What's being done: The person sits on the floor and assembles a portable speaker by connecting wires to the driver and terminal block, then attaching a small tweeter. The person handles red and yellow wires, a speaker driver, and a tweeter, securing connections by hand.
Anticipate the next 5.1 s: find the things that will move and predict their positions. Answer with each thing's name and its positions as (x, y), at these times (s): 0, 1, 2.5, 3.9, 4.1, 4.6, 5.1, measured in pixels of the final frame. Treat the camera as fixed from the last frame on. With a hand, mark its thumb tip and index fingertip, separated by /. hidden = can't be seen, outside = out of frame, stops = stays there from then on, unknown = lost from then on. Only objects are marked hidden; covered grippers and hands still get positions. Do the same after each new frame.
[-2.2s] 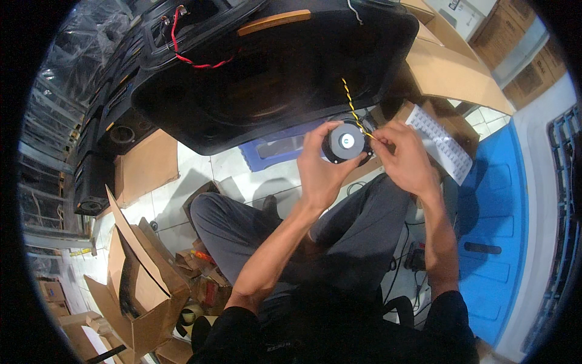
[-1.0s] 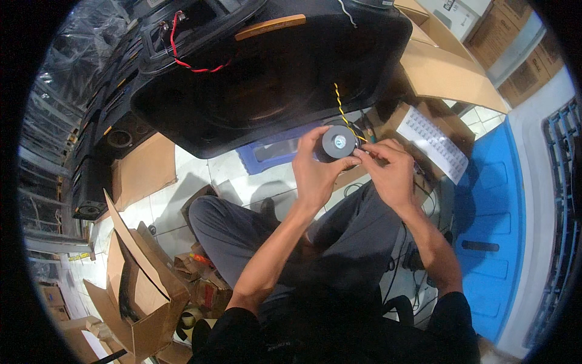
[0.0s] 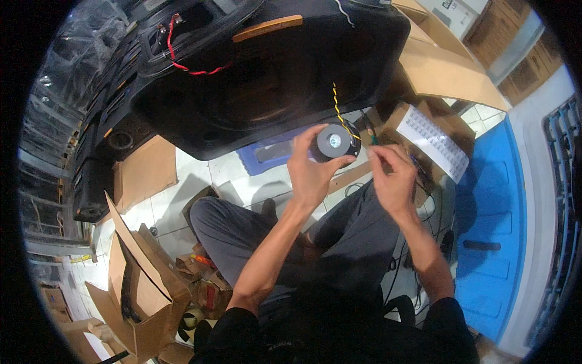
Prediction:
small round tweeter: (336, 142) (336, 145) (349, 141) (356, 142) (356, 143) (356, 141) (356, 137)
yellow and black twisted wire: (339, 114) (341, 116) (346, 113) (348, 114) (349, 115) stops
left hand: (350, 158)/(323, 128) (347, 158)/(327, 131) (346, 131)/(353, 124) (355, 135)/(362, 128) (358, 138)/(363, 128) (363, 140)/(363, 126) (364, 135)/(363, 124)
right hand: (369, 155)/(371, 149) (357, 149)/(360, 144) (372, 144)/(372, 145) (379, 147)/(379, 137) (380, 146)/(380, 141) (379, 149)/(377, 146) (379, 143)/(379, 144)

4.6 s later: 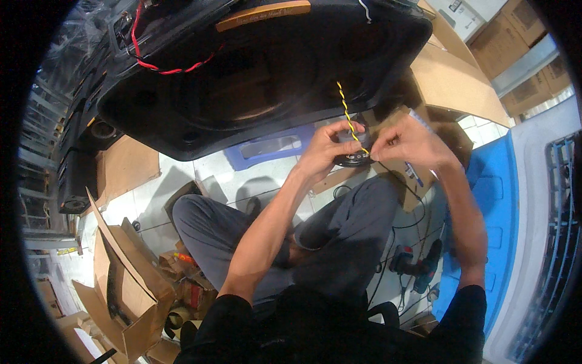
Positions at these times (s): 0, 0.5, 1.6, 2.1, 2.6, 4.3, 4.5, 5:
yellow and black twisted wire: (348, 118) (352, 115) (358, 110) (360, 113) (363, 109) (359, 113) stops
left hand: (361, 147)/(361, 131) (362, 142)/(362, 129) (365, 143)/(363, 134) (366, 140)/(363, 133) (368, 137)/(365, 128) stops
right hand: (378, 158)/(375, 154) (379, 153)/(377, 153) (372, 148)/(373, 153) (381, 165)/(375, 157) (381, 142)/(380, 147) (385, 148)/(381, 141) (379, 153)/(377, 146) (374, 150)/(379, 146)

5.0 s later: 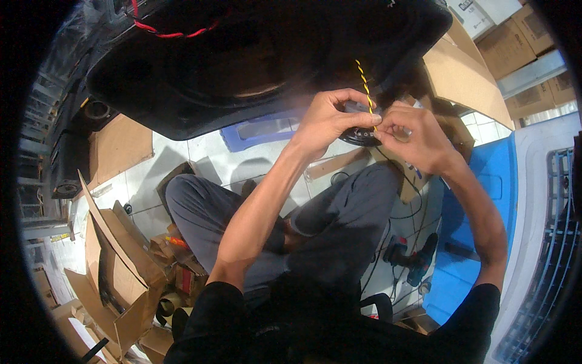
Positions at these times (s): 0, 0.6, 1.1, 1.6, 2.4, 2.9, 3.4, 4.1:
small round tweeter: (360, 125) (356, 121) (356, 120) (356, 121) (345, 112) (340, 111) stops
yellow and black twisted wire: (367, 95) (363, 93) (363, 92) (363, 90) (351, 91) (345, 94) stops
left hand: (376, 121)/(373, 110) (373, 122)/(367, 103) (368, 125)/(363, 106) (371, 125)/(366, 105) (358, 128)/(350, 89) (334, 126)/(317, 98) (333, 127)/(317, 98) (338, 128)/(318, 112)
right hand: (381, 138)/(386, 134) (374, 132)/(381, 131) (376, 135)/(380, 135) (377, 133)/(380, 132) (363, 123)/(349, 125) (361, 122)/(345, 124) (362, 126)/(347, 130) (356, 120)/(347, 124)

